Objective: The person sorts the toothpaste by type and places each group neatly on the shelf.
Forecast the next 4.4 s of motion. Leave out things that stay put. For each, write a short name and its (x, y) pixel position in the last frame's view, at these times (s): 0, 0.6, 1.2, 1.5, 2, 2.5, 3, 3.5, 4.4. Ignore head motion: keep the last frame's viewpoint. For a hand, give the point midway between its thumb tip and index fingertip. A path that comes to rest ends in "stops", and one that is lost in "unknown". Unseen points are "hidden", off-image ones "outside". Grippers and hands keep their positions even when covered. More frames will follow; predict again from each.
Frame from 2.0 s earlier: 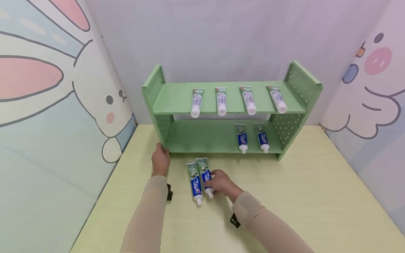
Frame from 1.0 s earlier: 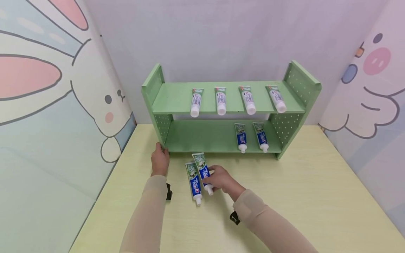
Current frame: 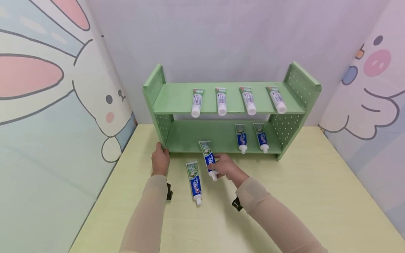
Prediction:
blue and green toothpaste tube: (209, 160) (214, 152) (218, 145) (220, 144) (220, 141) stops
right hand: (211, 163) (216, 155) (221, 149) (222, 146) (222, 144) (222, 142) (222, 141) (222, 140) (223, 143)

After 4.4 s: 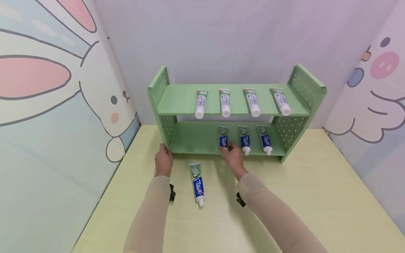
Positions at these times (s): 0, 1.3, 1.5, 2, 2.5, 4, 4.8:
right hand: (226, 145) (222, 161) (219, 164) (214, 171) (208, 178) (198, 194) (199, 194)

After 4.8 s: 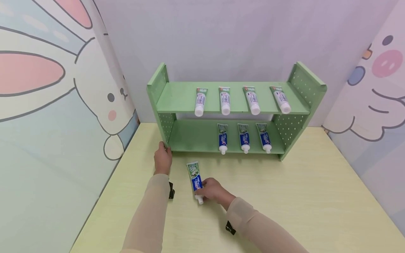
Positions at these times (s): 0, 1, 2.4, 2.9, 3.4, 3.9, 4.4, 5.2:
blue and green toothpaste tube: (196, 182) (197, 182) (198, 163) (200, 156) (202, 148) (203, 143) (202, 141) (201, 139)
right hand: (198, 192) (198, 192) (199, 172) (200, 164) (203, 155) (202, 150) (201, 148) (199, 147)

